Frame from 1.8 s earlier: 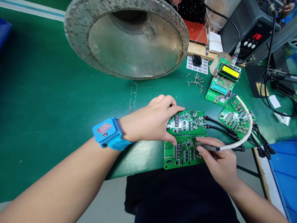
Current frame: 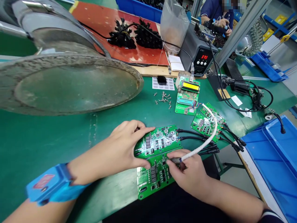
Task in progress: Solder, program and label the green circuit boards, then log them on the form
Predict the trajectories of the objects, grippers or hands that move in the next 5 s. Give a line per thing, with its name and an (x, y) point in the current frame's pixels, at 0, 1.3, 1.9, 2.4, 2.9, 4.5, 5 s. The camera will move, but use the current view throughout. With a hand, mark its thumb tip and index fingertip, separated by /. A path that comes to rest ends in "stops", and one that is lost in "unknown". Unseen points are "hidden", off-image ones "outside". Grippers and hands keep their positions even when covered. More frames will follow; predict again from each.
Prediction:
programming probe with white cable: (180, 160) (188, 159) (182, 157) (181, 157) (179, 158) stops

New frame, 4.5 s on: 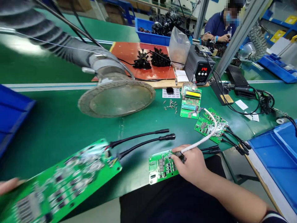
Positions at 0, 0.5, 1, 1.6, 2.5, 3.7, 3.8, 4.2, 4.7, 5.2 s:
green circuit board with black cables: hidden hidden (63, 169) (96, 144) stops
green circuit board with black cables: (207, 130) (207, 130) (207, 130) (210, 129) (177, 135) (172, 136) (172, 136) (172, 137) (168, 137) (168, 135)
programming probe with white cable: (181, 152) (181, 153) (190, 151) (238, 131) (217, 126) (189, 126) (189, 126) (188, 128) (184, 126) (183, 126)
right hand: (173, 155)/(171, 153) (174, 156)/(172, 154) (180, 155)/(177, 151) (235, 132)/(228, 126) (205, 129)/(204, 127) (179, 130)/(178, 127) (179, 130)/(178, 128) (179, 130)/(177, 128) (176, 128)/(175, 127) (176, 128)/(175, 126)

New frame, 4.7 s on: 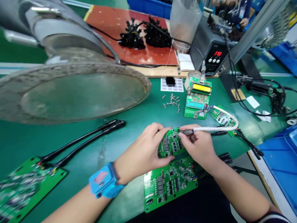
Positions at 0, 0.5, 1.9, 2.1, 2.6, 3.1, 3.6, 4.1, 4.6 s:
programming probe with white cable: (192, 131) (190, 129) (190, 127) (190, 126) (188, 126) stops

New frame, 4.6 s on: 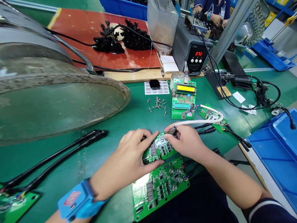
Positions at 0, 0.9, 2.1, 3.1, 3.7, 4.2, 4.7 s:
green circuit board with black cables: (161, 188) (161, 188) (161, 188) (161, 188) (161, 188) (161, 188) (176, 177)
green circuit board with black cables: (159, 148) (159, 148) (159, 148) (167, 146) (121, 179) outside (18, 211)
programming probe with white cable: (175, 128) (175, 128) (175, 128) (181, 128) (221, 111) (243, 116) (234, 125)
left hand: (162, 160)/(160, 134) (162, 160)/(160, 134) (163, 159)/(159, 134) (165, 161)/(159, 135) (119, 211)/(105, 167) outside unknown
right hand: (166, 135)/(165, 133) (166, 135)/(166, 133) (166, 135)/(165, 133) (167, 137)/(167, 133) (209, 123)/(206, 122) (235, 126)/(233, 122) (233, 133)/(236, 130)

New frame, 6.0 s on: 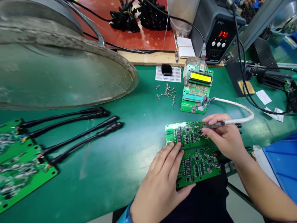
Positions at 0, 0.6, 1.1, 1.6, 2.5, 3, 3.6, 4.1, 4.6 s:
programming probe with white cable: (221, 124) (210, 126) (211, 126) (209, 126) (203, 121) (202, 120) (204, 122) (210, 123) (211, 123)
right hand: (205, 129)/(209, 125) (197, 130)/(195, 126) (197, 130)/(195, 127) (196, 129)/(194, 130) (194, 127)/(190, 124) (194, 126)/(191, 123) (194, 128)/(191, 125) (197, 127)/(195, 126) (198, 127)/(196, 125)

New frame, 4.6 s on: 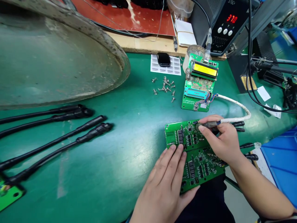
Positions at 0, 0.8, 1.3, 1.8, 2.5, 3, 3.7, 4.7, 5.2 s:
programming probe with white cable: (217, 123) (208, 124) (207, 124) (209, 124) (215, 124) (207, 123) stops
left hand: (193, 180)/(187, 155) (193, 181)/(187, 155) (192, 179)/(186, 154) (195, 184)/(188, 156) (202, 194)/(188, 159) (192, 182)/(187, 155) (193, 181)/(189, 153) stops
right hand: (202, 127)/(199, 125) (197, 128)/(193, 124) (196, 128)/(193, 124) (198, 129)/(195, 126) (198, 132)/(198, 128) (197, 128)/(193, 125) stops

